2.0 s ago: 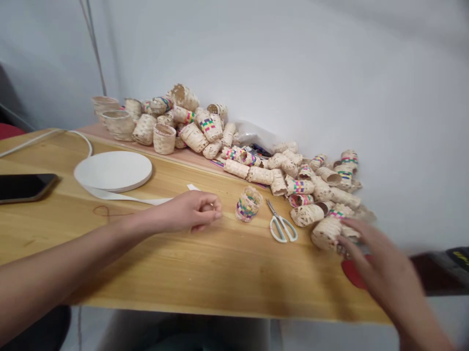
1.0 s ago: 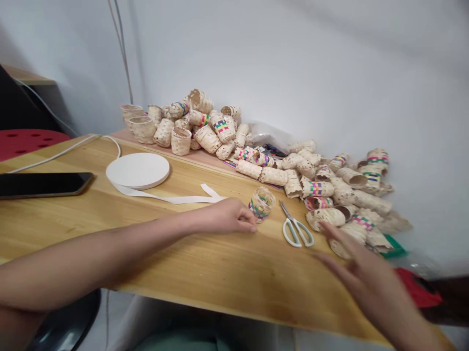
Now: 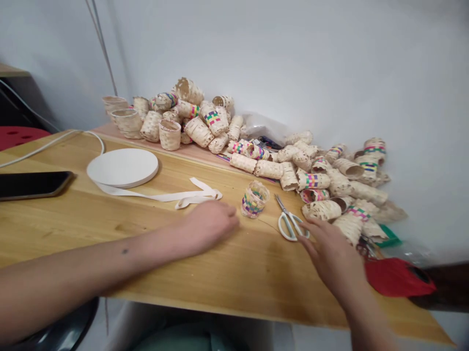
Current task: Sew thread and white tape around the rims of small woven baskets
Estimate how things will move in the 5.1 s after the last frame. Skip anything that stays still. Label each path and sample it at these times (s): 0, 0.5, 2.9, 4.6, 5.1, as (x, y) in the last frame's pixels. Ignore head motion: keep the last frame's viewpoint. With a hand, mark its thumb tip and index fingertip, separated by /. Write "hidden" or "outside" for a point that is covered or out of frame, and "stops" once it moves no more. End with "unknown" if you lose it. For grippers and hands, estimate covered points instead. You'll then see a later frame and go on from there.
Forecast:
length of thin red thread: (260, 221) (248, 228) (247, 211) (232, 194) (230, 193)
left hand: (233, 227)/(225, 230) (238, 227)/(235, 231) (240, 209)/(235, 215) (232, 198)/(231, 202) (229, 194)/(228, 199)
right hand: (301, 235)/(300, 226) (263, 232)/(260, 239) (261, 214)/(262, 221) unknown

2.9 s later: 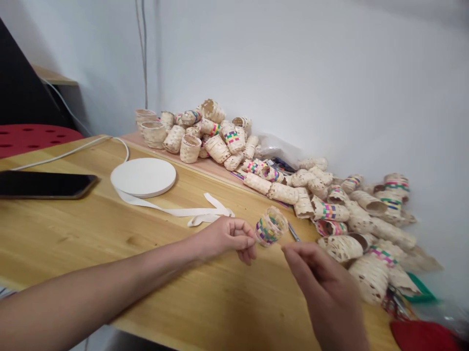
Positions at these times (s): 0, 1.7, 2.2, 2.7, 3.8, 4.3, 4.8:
length of thin red thread: (270, 244) (252, 220) (250, 220) (251, 217) (252, 224) stops
left hand: (263, 241)/(254, 245) (253, 226)/(248, 229) (251, 222)/(246, 225) (250, 217)/(246, 220) (252, 224)/(249, 228) stops

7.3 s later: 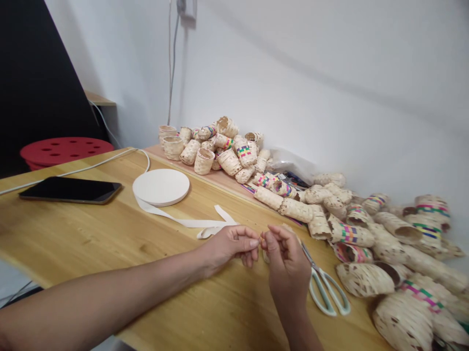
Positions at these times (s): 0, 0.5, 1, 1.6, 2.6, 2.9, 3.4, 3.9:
length of thin red thread: (261, 241) (260, 239) (260, 238) (260, 238) (255, 226) (296, 253) (306, 289) (304, 303)
left hand: (262, 242)/(259, 246) (262, 240)/(259, 245) (262, 242)/(259, 245) (258, 236)/(261, 241) (232, 198)/(228, 203) (258, 234)/(250, 237) (264, 295)/(265, 285) (243, 331)/(254, 301)
right hand: (268, 235)/(268, 229) (263, 238)/(266, 227) (263, 237)/(264, 226) (261, 238)/(266, 216) (284, 240)/(281, 236) (404, 297)/(397, 279) (381, 315)/(373, 301) (458, 331)/(440, 320)

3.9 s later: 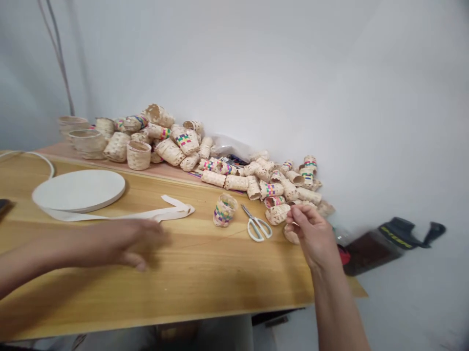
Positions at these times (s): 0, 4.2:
red thread spool: (344, 256) (324, 250)
length of thin red thread: (234, 233) (208, 237)
left hand: (182, 252)/(194, 239) (271, 269)/(275, 274)
right hand: (291, 210)/(292, 210) (318, 246)/(339, 248)

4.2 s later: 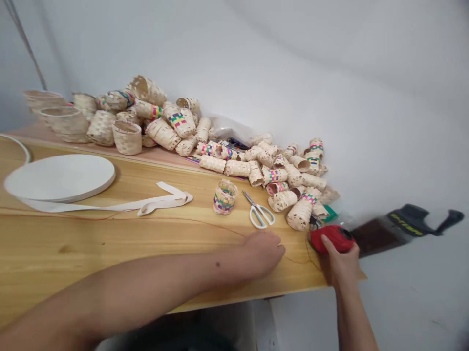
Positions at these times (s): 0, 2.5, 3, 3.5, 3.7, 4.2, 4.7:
white-handled scissors: (258, 213) (258, 213) (262, 202) (266, 190) (290, 169) (283, 263) (255, 278)
length of thin red thread: (209, 224) (124, 227) (113, 236) (124, 237) (124, 237) (156, 230) (163, 225)
left hand: (274, 257)/(278, 262) (63, 223)/(81, 217) (16, 245)/(41, 239) outside/(27, 236) (111, 264)/(145, 252) (221, 236)/(221, 239) (246, 240)/(238, 240)
right hand: (322, 233)/(343, 235) (265, 200)/(270, 199) unknown

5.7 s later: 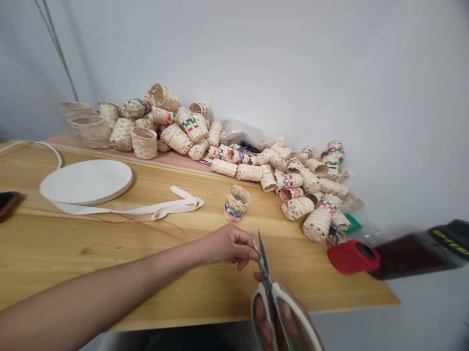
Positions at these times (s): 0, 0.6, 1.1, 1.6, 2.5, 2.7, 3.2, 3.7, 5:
white-handled scissors: (268, 286) (293, 247) (287, 228) (288, 221) (293, 227) stops
length of thin red thread: (176, 232) (182, 228) (185, 225) (187, 225) (164, 223) (159, 222) (142, 219) (145, 220) (153, 221)
left hand: (265, 259)/(252, 264) (258, 264)/(247, 270) (254, 270)/(237, 271) (257, 269)/(239, 271) (253, 230)/(249, 238) (243, 231)/(241, 235) (229, 228)/(226, 227) (226, 224)/(224, 225) (222, 231)/(220, 235)
right hand: (280, 301)/(256, 279) (286, 248)/(284, 237) (290, 231)/(288, 228) (292, 221)/(290, 221) (269, 266)/(259, 252) unknown

